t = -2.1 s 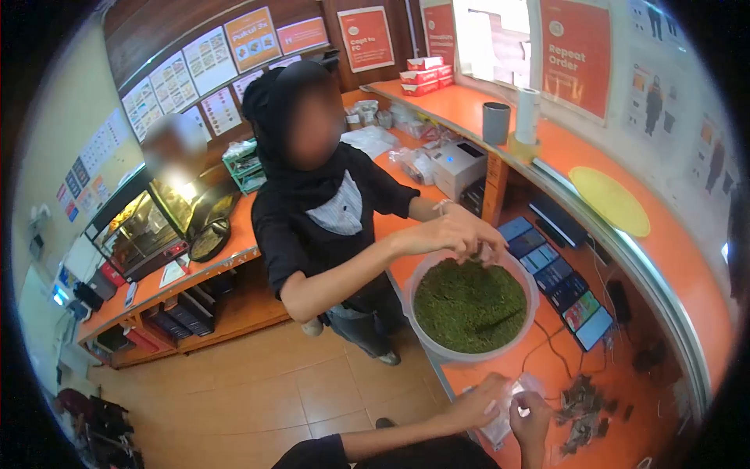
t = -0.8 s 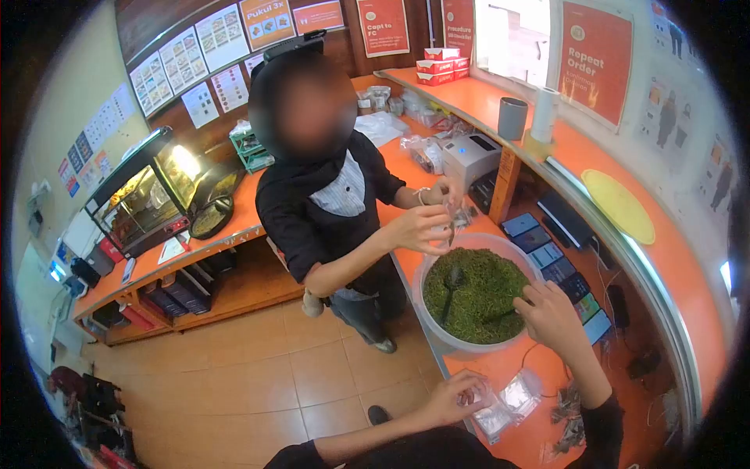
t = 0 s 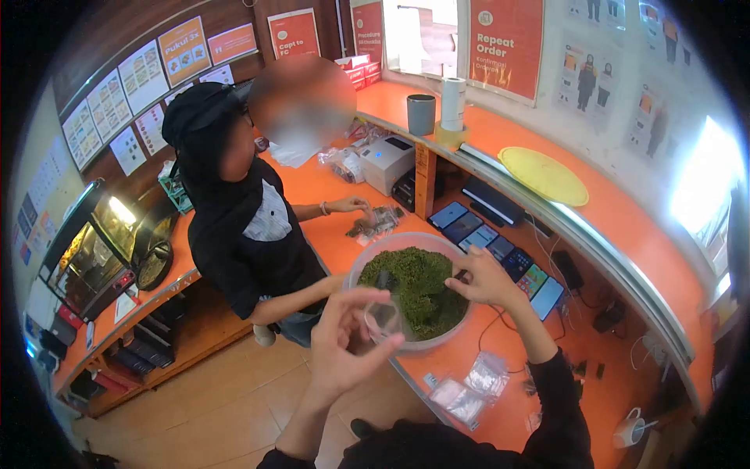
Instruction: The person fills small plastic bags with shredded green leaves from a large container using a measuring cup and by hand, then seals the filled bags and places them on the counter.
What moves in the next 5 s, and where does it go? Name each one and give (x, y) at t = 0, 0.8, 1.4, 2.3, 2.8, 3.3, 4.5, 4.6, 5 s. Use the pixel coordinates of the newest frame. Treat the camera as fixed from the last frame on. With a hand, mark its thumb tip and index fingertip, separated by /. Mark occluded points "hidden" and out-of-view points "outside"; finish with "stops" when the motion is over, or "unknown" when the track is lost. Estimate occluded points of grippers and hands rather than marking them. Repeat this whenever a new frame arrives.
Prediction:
black plastic spoon: (444, 290) (454, 275) (436, 255) (451, 265) (442, 248) hidden hidden hidden hidden
small clear zip bag: (381, 319) (396, 274) (420, 270) (409, 267) (416, 264) (421, 268) (417, 293) (416, 296) (414, 305)
left hand: (400, 344)/(382, 300) (410, 289)/(399, 253) (432, 290)/(420, 259) (422, 281)/(405, 252) (428, 277)/(410, 250) (433, 278)/(411, 262) (404, 281)/(403, 279) (404, 282)/(403, 280) (410, 292)/(410, 290)
right hand: (451, 286)/(461, 280) (461, 276)/(471, 272) (456, 246)/(467, 238) (467, 261)/(478, 257) (469, 246)/(474, 238) (434, 285)/(437, 268) (432, 283)/(436, 280) (433, 285)/(437, 282) (421, 292)/(427, 286)

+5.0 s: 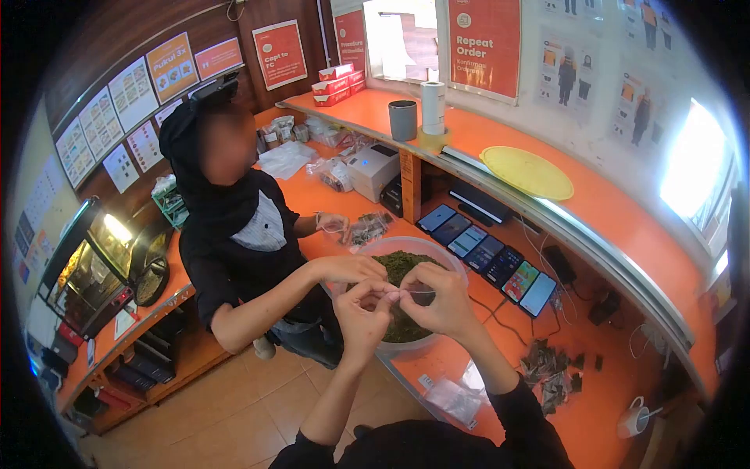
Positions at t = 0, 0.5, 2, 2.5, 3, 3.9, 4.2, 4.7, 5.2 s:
small clear zip bag: (398, 306) (430, 307) hidden hidden hidden hidden hidden hidden hidden
small clear zip bag: hidden hidden (426, 383) (426, 390) (422, 382) (380, 393) (351, 396) (323, 371) (339, 292)
left hand: (395, 294)/(394, 292) (388, 294)/(387, 287) (418, 378)/(424, 377) (425, 391)/(425, 389) (413, 387)/(402, 375) (390, 396)/(376, 378) (372, 391)/(353, 373) (340, 376)/(317, 356) (358, 300)/(331, 269)
right hand: (404, 293)/(409, 287) (458, 310)/(464, 308) (434, 375)/(437, 373) (421, 391)/(424, 394) (429, 378)/(434, 377) (406, 398)/(406, 393) (433, 299)/(427, 288) (427, 286)/(424, 283) (444, 278)/(447, 280)

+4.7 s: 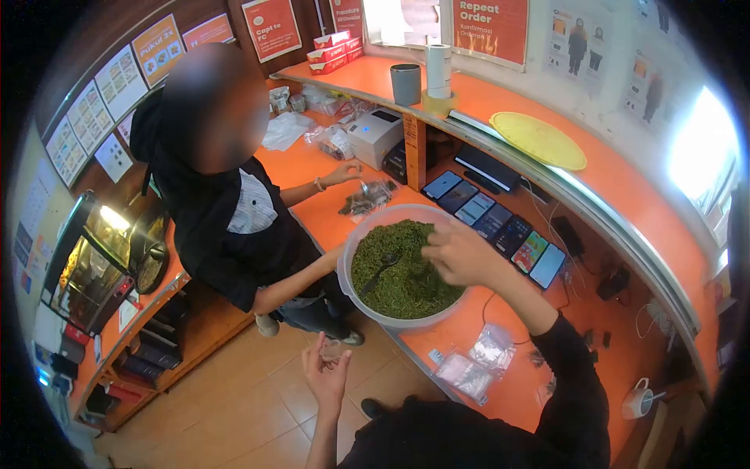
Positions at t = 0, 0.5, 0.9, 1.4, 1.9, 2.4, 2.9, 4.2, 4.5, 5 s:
black plastic spoon: (431, 269) (443, 258) (445, 215) (444, 226) hidden hidden hidden (434, 266) stops
small clear zip bag: (330, 351) (347, 269) (410, 249) (395, 249) (410, 245) (404, 281) (420, 310) (421, 340) (427, 337) (542, 335)
left hand: (348, 355)/(324, 335) (368, 277)/(337, 243) (422, 261)/(406, 228) (404, 250)/(385, 226) (423, 250)/(400, 232) (388, 275)/(384, 271) (407, 304)/(405, 300) (417, 329)/(416, 324) (402, 330)/(402, 325) (415, 343)/(419, 362)
right hand: (439, 258)/(436, 255) (457, 249)/(460, 251) (472, 200)/(478, 202) (464, 224)/(466, 220) (413, 259)/(416, 232) (419, 272)/(422, 269) (425, 300)/(431, 296) (424, 327)/(432, 322) (442, 335)/(449, 331) (541, 336)/(548, 336)

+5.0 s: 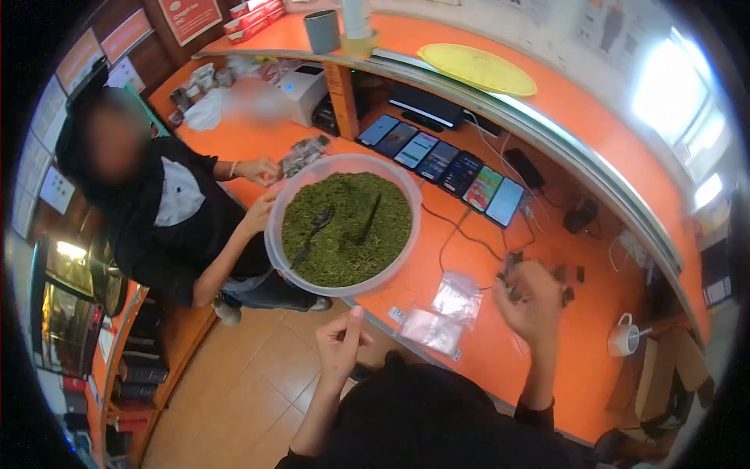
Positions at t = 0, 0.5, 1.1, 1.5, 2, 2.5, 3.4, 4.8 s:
small clear zip bag: hidden (453, 297) (410, 319) (405, 327) (401, 339) (400, 338) (395, 343) (387, 330)
left hand: (360, 312)/(369, 332) (393, 317)/(402, 317) (397, 315)/(401, 313) (401, 329)/(401, 330) (397, 334)/(405, 351) (400, 335)/(403, 352) (389, 338)/(400, 356) (395, 344)/(376, 315)
right hand: (505, 287)/(514, 285) (454, 300)/(456, 298) (414, 322)/(415, 317) (403, 329)/(407, 329) (402, 343)/(406, 347) (398, 344)/(402, 345) (395, 342)/(402, 349) (393, 327)/(393, 322)

